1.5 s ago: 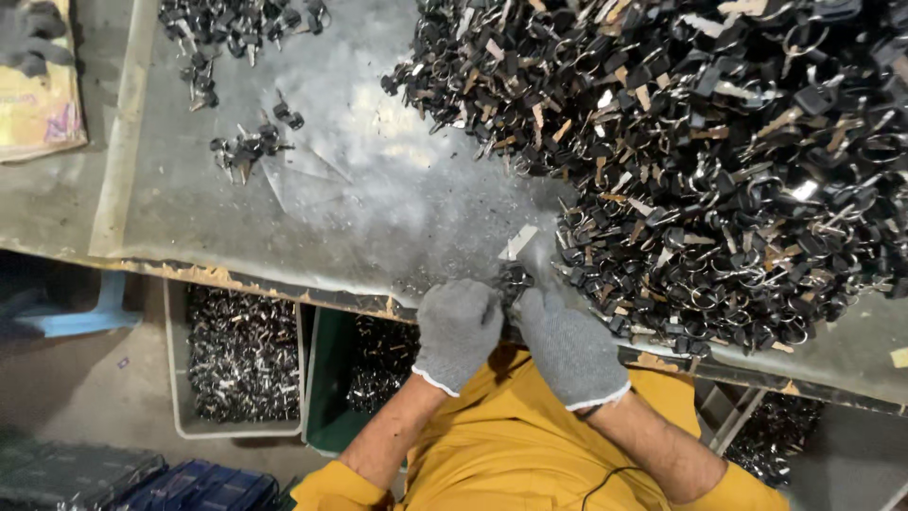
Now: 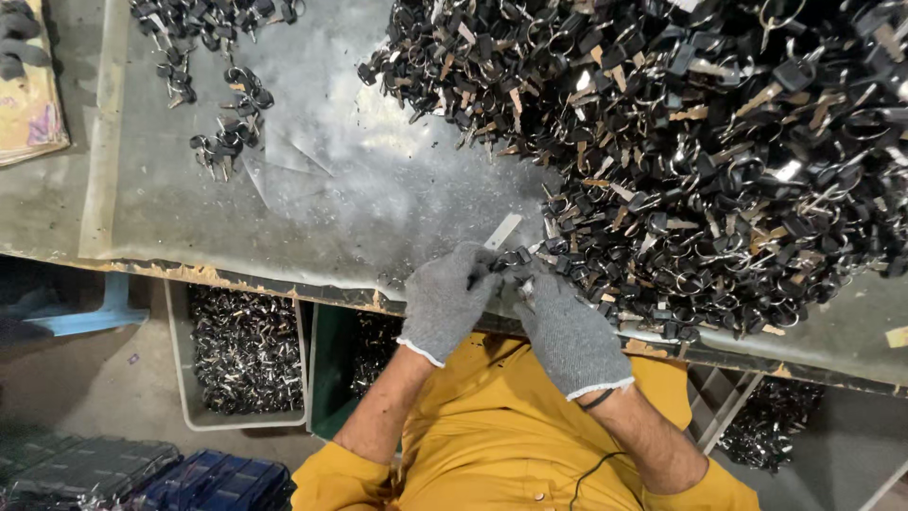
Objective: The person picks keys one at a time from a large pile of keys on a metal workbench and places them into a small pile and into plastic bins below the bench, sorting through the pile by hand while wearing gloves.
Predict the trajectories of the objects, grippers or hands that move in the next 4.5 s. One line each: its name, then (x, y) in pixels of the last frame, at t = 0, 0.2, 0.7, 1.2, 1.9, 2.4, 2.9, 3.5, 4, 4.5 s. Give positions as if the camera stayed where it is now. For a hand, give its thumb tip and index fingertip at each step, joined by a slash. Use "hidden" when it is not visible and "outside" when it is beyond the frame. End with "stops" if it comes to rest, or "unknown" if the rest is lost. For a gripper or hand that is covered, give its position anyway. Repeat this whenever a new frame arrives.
black-headed keys on ring: (514, 260) (506, 264) (501, 255) (507, 253) (503, 270) (502, 258) (525, 250) (516, 254) (242, 171) (242, 171)
black-headed keys on ring: hidden hidden hidden hidden hidden hidden hidden hidden (496, 166) (494, 255)
small metal trimming knife: (526, 287) hidden hidden hidden hidden (501, 285) hidden hidden (517, 283) (525, 279)
left hand: (493, 279)/(488, 260) (487, 279)/(495, 260) (489, 277)/(493, 262) (479, 278)/(497, 257) (488, 290)/(483, 285) (484, 261)/(486, 229) (530, 249)/(522, 235) (486, 269)/(485, 260) (500, 180)/(484, 184) (487, 285)/(482, 239)
right hand: (521, 306)/(539, 268) (516, 292)/(533, 284) (512, 296)/(525, 248) (519, 295)/(524, 281) (516, 305)/(536, 298) (494, 325)/(506, 283) (514, 312)/(517, 290) (518, 288)/(529, 281) (514, 300)/(534, 291) (517, 297)/(537, 285)

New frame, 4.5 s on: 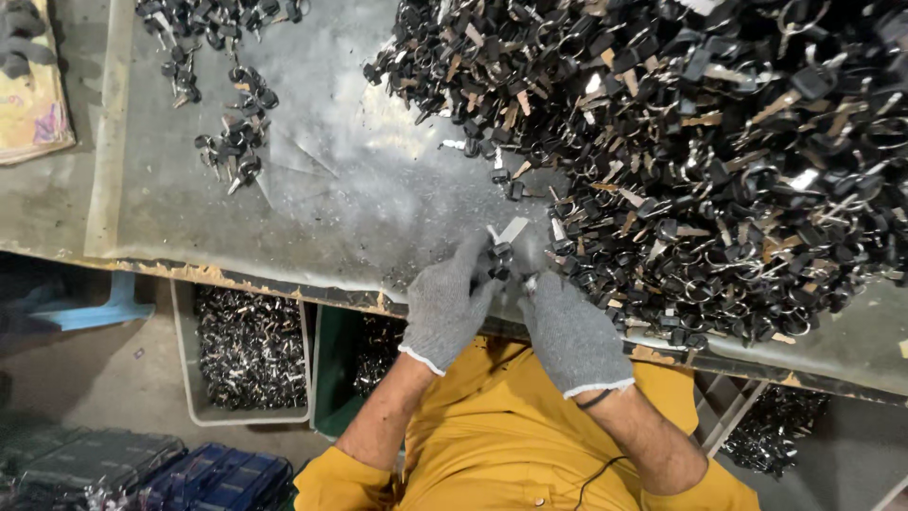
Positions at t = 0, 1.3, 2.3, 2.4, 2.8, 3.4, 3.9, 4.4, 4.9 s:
black-headed keys on ring: (499, 257) (504, 265) (509, 265) (501, 257) (505, 272) (512, 261) (506, 268) (231, 125) (231, 125)
black-headed keys on ring: (508, 182) (508, 182) (508, 182) (508, 182) (508, 182) (508, 182) (508, 182) (508, 182) (510, 252)
small metal trimming knife: (531, 281) (526, 276) (516, 271) (515, 271) (527, 292) (537, 273) (508, 287) (516, 284) (530, 292)
left hand: (492, 287)/(487, 241) (496, 291)/(497, 274) (491, 280)/(492, 277) (489, 281)/(489, 277) (501, 296)/(489, 287) (500, 281)/(507, 255) (488, 286)/(501, 259) (463, 227)/(457, 211) (498, 263)/(501, 220)
right hand: (522, 300)/(542, 287) (523, 297)/(540, 247) (517, 289)/(529, 282) (515, 294)/(533, 281) (527, 314)/(543, 299) (530, 302)/(553, 295) (511, 304)/(533, 297) (513, 302)/(535, 289) (523, 312)/(546, 248)

